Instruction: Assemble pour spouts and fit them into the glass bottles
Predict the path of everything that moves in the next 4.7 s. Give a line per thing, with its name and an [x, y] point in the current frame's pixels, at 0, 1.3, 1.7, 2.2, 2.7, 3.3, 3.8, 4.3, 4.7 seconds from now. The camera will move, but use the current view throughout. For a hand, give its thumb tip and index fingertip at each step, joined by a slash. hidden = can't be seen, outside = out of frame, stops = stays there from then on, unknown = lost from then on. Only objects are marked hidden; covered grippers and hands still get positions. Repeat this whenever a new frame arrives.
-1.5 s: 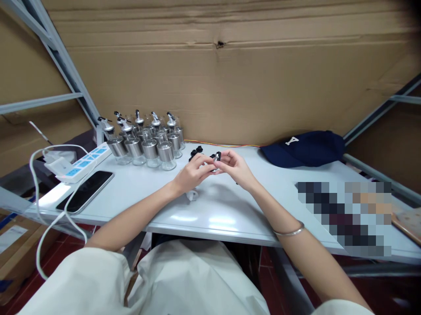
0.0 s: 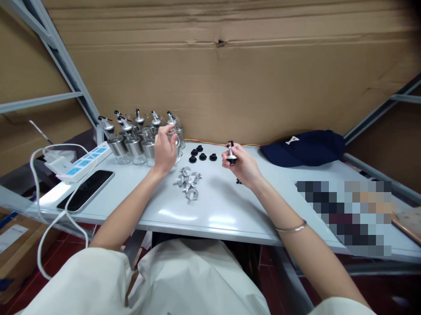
steel pour spout with black lever: [231, 155] [240, 154] [233, 151] [228, 153] [227, 156] [227, 158] [222, 156] [228, 153] [250, 145]
glass bottle with steel sleeve: [172, 151] [218, 185] [218, 186] [218, 188] [217, 189] [216, 190] [216, 190] [217, 181] [224, 170]
glass bottle with steel sleeve: [149, 151] [149, 151] [149, 151] [149, 151] [149, 151] [149, 151] [149, 151] [153, 152] [168, 152]
left hand: [175, 135]/[173, 127] [224, 173]/[223, 149] [226, 173]/[228, 158] [225, 172]/[230, 163] [224, 172]/[228, 161] [225, 172]/[229, 164] [223, 174]/[225, 167] [151, 132]/[145, 123] [169, 135]/[168, 129]
right hand: [230, 147]/[228, 148] [250, 150]/[237, 149] [232, 154]/[231, 146] [217, 172]/[217, 156] [220, 170]/[215, 160] [218, 168]/[214, 166] [219, 172]/[213, 160] [225, 167]/[217, 158] [240, 158]/[235, 150]

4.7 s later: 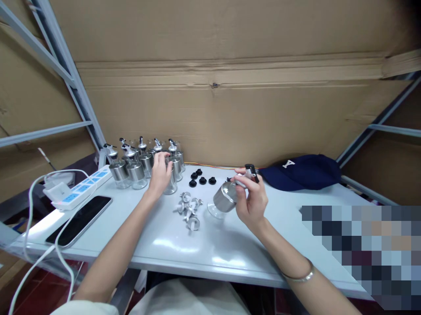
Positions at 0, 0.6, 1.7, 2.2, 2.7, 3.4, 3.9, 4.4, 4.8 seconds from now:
steel pour spout with black lever: [248, 175] [215, 155] [150, 152] stops
glass bottle with steel sleeve: [225, 198] [200, 179] [152, 171] [153, 175] stops
bare steel spout body: hidden hidden hidden hidden hidden [201, 202] [208, 194] [216, 195] [217, 202]
left hand: [170, 160]/[169, 155] [208, 193]/[196, 162] [158, 165]/[148, 159] [205, 186]/[200, 170] [260, 213]/[244, 202] [198, 187]/[203, 188] [208, 199]/[209, 192] [217, 206]/[214, 193] [220, 218]/[221, 203]
right hand: [240, 186]/[234, 179] [253, 194]/[267, 185] [221, 187]/[216, 187] [216, 190]/[210, 192] [214, 194]/[212, 201] [206, 206]/[201, 204] [213, 196]/[212, 197] [215, 185]/[222, 196] [214, 188]/[221, 198]

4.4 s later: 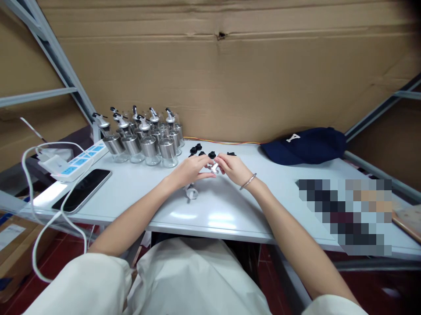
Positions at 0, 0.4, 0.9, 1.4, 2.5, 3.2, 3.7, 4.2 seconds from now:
bare steel spout body: [214, 167] [215, 174] [216, 180] [217, 178] [213, 171] stops
left hand: [216, 177]/[213, 166] [218, 188]/[219, 175] [224, 193]/[218, 182] [223, 191]/[219, 180] [216, 178]/[217, 169] [219, 183]/[218, 174] [218, 181]/[217, 172] [216, 179]/[218, 174]
right hand: [215, 157]/[221, 168] [213, 161]/[220, 170] [211, 164]/[222, 176] [212, 164]/[221, 175] [216, 161]/[211, 163] [235, 160]/[233, 164] [241, 174]/[239, 176] [234, 172]/[232, 175]

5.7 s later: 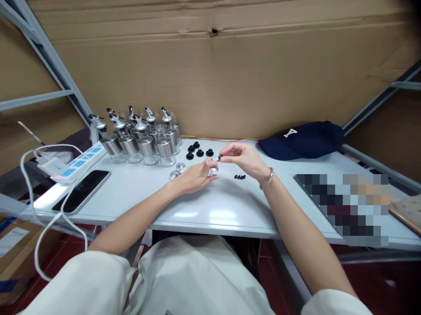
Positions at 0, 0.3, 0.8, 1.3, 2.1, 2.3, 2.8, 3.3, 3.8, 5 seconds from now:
right hand: [220, 160]/[222, 155] [218, 162]/[222, 158] [223, 151]/[213, 152] [223, 159]/[213, 159] [223, 161]/[215, 159] [224, 161]/[215, 159] [224, 153]/[222, 151] [220, 159]/[220, 156] [217, 154]/[220, 159] [213, 155]/[216, 162]

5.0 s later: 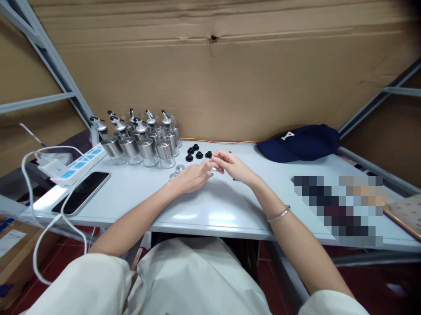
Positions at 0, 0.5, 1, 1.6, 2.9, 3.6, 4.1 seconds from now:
bare steel spout body: [212, 168] [224, 152] [221, 152] [219, 150] [212, 158] stops
black ribbed stopper: [189, 158] [190, 157] [192, 156] [207, 154] [205, 157] stops
left hand: [211, 174]/[215, 168] [184, 155]/[193, 154] [192, 155]/[195, 155] [205, 154]/[203, 153] [205, 159]/[206, 155] [205, 160]/[206, 157] [208, 162]/[206, 161]
right hand: [212, 157]/[215, 163] [226, 142]/[225, 148] [222, 145]/[224, 150] [221, 150]/[225, 150] [213, 158]/[220, 158] [211, 162]/[218, 161] [211, 160]/[215, 161]

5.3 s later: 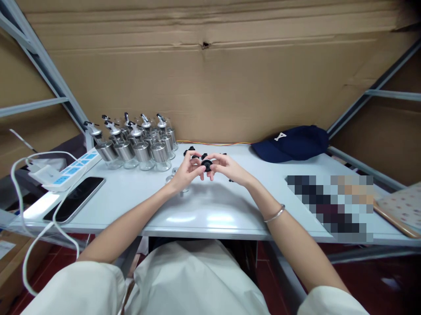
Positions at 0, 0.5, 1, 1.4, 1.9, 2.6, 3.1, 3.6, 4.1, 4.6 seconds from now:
black ribbed stopper: [207, 165] [207, 169] [206, 172] [206, 172] [204, 171] [206, 169] [206, 165] [209, 173] stops
left hand: [207, 167]/[202, 159] [207, 170]/[205, 165] [209, 176]/[203, 170] [204, 177]/[203, 171] [204, 176]/[203, 169] [206, 167]/[206, 165] [208, 170]/[205, 160] [211, 178]/[212, 167] [209, 178]/[214, 171] [209, 179]/[213, 172]
right hand: [207, 168]/[205, 164] [208, 173]/[207, 167] [211, 177]/[208, 170] [209, 177]/[209, 170] [208, 176]/[208, 169] [206, 170]/[207, 168] [209, 170]/[208, 159] [210, 159]/[214, 159] [233, 155]/[225, 151] [229, 164]/[222, 157]

